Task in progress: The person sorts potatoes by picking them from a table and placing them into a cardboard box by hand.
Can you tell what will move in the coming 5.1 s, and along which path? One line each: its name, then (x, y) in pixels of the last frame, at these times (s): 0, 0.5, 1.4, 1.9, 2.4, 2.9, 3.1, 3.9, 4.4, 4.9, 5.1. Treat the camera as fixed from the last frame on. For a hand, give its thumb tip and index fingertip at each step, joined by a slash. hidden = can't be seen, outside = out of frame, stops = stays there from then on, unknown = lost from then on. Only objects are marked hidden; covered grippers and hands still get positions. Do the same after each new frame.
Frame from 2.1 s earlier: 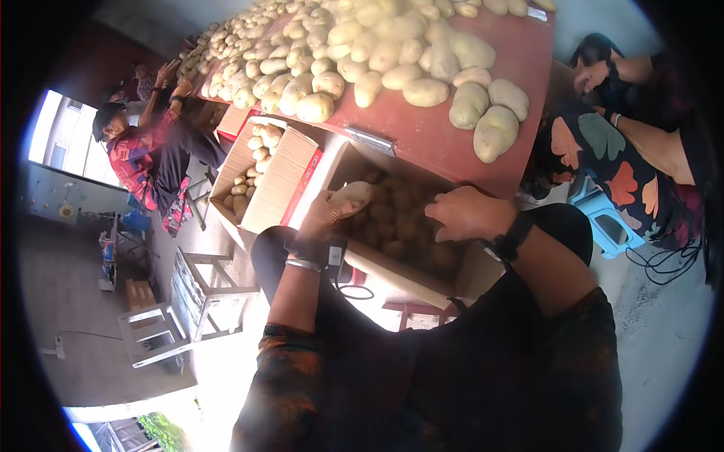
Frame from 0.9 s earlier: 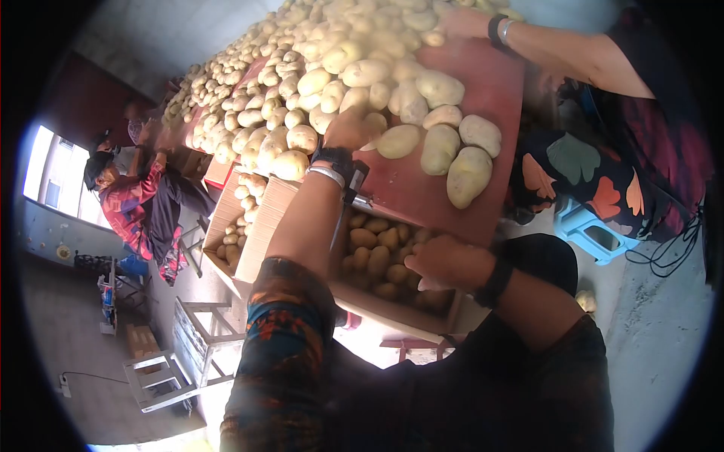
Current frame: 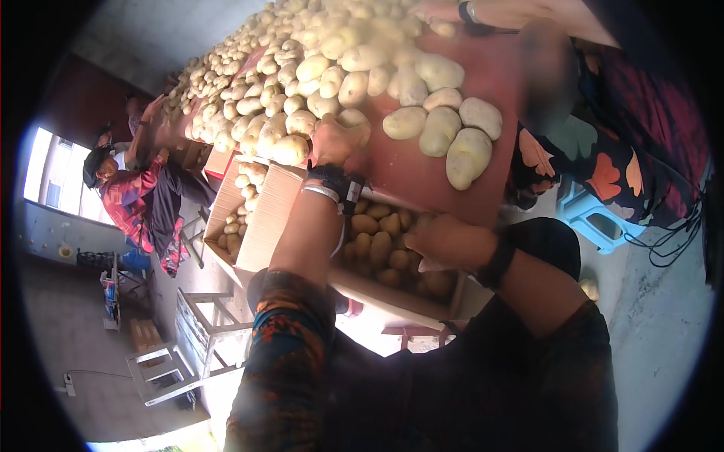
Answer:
yellow oval potato: (353, 123) (326, 218) hidden hidden hidden hidden hidden hidden hidden hidden hidden
smooth oval potato: (405, 122) (405, 122) (405, 123) hidden hidden hidden (352, 176) hidden hidden hidden hidden
greenish yellow potato: (439, 131) (439, 131) (439, 131) (440, 132) (429, 141) (386, 112) (336, 146) hidden hidden hidden hidden
large long yellow potato: (468, 157) (468, 157) (468, 157) (468, 157) (468, 157) (468, 157) (468, 157) (468, 157) (461, 151) (475, 132) (490, 125)
pale oblong potato: (481, 118) (481, 118) (481, 118) (481, 118) (481, 118) (481, 118) (481, 118) (481, 118) (481, 118) (492, 105) (506, 101)
left hand: (368, 125)/(334, 121) (324, 212)/(324, 212) (429, 140)/(419, 121) (444, 142)/(420, 124) (434, 154)/(413, 138) (390, 119)/(375, 111) (331, 158)/(345, 141) (363, 190)/(361, 189) (473, 164)/(447, 131) (502, 127)/(483, 86) (509, 112)/(487, 79)
right hand: (431, 267)/(428, 247) (431, 266)/(426, 247) (426, 269)/(421, 248) (430, 269)/(425, 247) (427, 269)/(426, 248) (428, 267)/(428, 248) (428, 264)/(429, 246) (429, 281)/(430, 262) (436, 273)/(433, 265) (433, 278)/(432, 262) (433, 275)/(431, 257)

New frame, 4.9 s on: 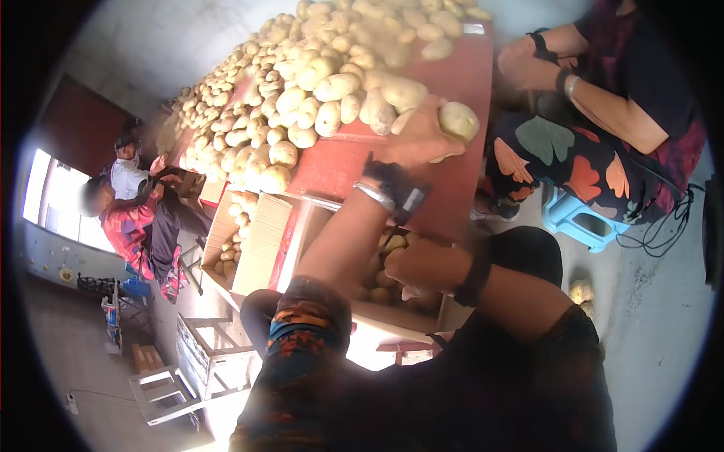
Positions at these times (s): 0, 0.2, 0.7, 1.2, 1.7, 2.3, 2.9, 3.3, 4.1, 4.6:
large long yellow potato: (439, 150) (455, 141) (435, 173) (441, 178) (400, 180) (342, 185) (329, 264) (361, 274) hidden hidden
pale oblong potato: (458, 121) (473, 115) (466, 148) (470, 150) (486, 158) hidden hidden hidden hidden hidden
left hand: (464, 143)/(445, 104) (471, 126)/(450, 96) (448, 180)/(432, 144) (458, 177)/(443, 138) (468, 179)/(457, 145) (341, 181)/(354, 168) (331, 253)/(335, 259) (360, 279)/(359, 275) (230, 256)/(240, 247) (221, 262)/(231, 255)
right hand: (410, 293)/(408, 278) (410, 290)/(407, 273) (403, 294)/(393, 270) (406, 295)/(392, 274) (403, 301)/(377, 275) (409, 280)/(399, 261) (408, 278)/(400, 258) (404, 284)/(398, 265) (395, 299)/(385, 277) (390, 301)/(381, 280)

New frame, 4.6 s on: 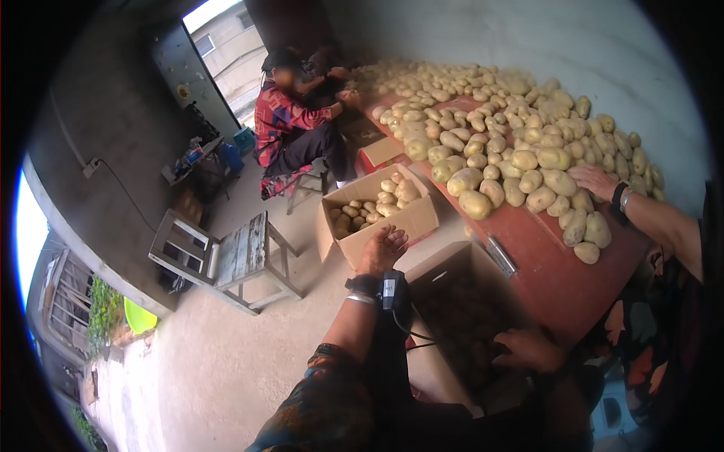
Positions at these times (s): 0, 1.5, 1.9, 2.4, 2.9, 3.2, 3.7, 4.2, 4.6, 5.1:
left hand: (385, 222)/(394, 224) (391, 223)/(399, 224) (392, 224)/(398, 224) (391, 223)/(398, 225) (391, 224)/(399, 224) (390, 223)/(398, 224) (389, 225)/(396, 225) (508, 214)/(506, 212) (581, 230)/(585, 203) (566, 244)/(570, 221)
right hand: (497, 359)/(501, 340) (493, 361)/(497, 344) (493, 362)/(497, 344) (493, 362)/(498, 346) (494, 360)/(497, 345) (493, 361)/(497, 345) (495, 362)/(496, 344) (504, 361)/(510, 349) (513, 361)/(522, 348) (512, 359)/(519, 347)

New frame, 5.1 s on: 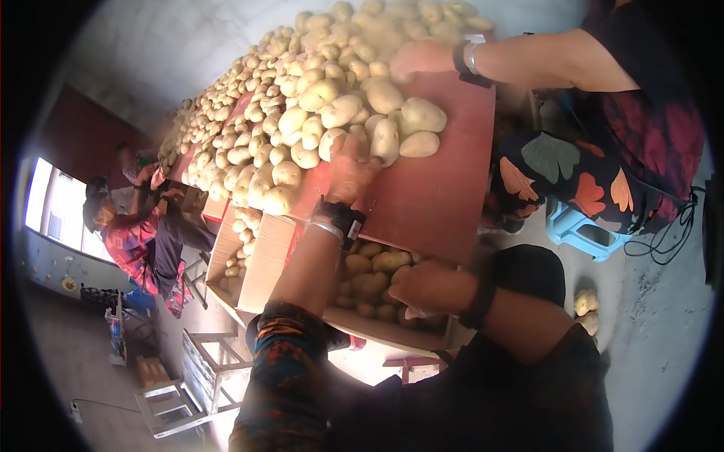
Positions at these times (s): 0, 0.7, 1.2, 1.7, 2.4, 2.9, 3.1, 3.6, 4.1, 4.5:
greyish long potato: (385, 141) (389, 151) (393, 139) (370, 185) (372, 297) hidden hidden hidden hidden hidden
pinkish oval potato: (419, 145) (419, 145) (419, 145) (419, 145) (419, 145) (419, 145) (419, 145) (434, 137) (434, 174) (363, 263)
slim yellow potato: hidden (410, 120) (410, 120) (410, 120) (410, 120) (410, 120) (410, 120) (415, 114) (413, 156) hidden
left hand: (381, 160)/(367, 134) (390, 174)/(374, 142) (400, 158)/(376, 136) (380, 205)/(370, 183) (374, 298)/(373, 297) (369, 287)/(368, 287) (345, 233)/(345, 235) (447, 142)/(428, 114) (430, 192)/(428, 157) (374, 284)/(367, 255)
right hand: (413, 312)/(412, 295) (415, 311)/(417, 295) (413, 310)/(412, 293) (415, 307)/(410, 287) (400, 310)/(395, 284) (406, 317)/(400, 293) (406, 322)/(402, 301) (419, 321)/(413, 302) (412, 312)/(408, 293) (413, 321)/(413, 301)

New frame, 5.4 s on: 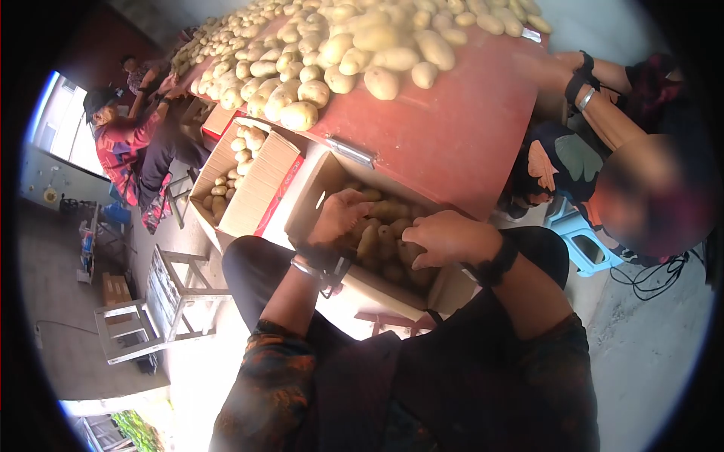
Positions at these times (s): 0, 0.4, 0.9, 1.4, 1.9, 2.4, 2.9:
round blemished potato: (381, 82) (381, 82) (386, 86) (400, 121) (418, 124) hidden hidden
small yellow potato: hidden hidden hidden (386, 88) (421, 93) (425, 94) (438, 112)
left hand: (371, 207)/(368, 203) (358, 96)/(351, 94) (396, 70)/(373, 58) (410, 117)/(394, 94) (428, 136)/(434, 112) (432, 120)/(416, 103) (433, 131)/(413, 113)
right hand: (421, 264)/(415, 242) (417, 264)/(411, 239) (422, 262)/(421, 240) (416, 260)/(416, 240) (413, 256)/(415, 237) (414, 255)/(402, 235) (415, 251)/(399, 236)

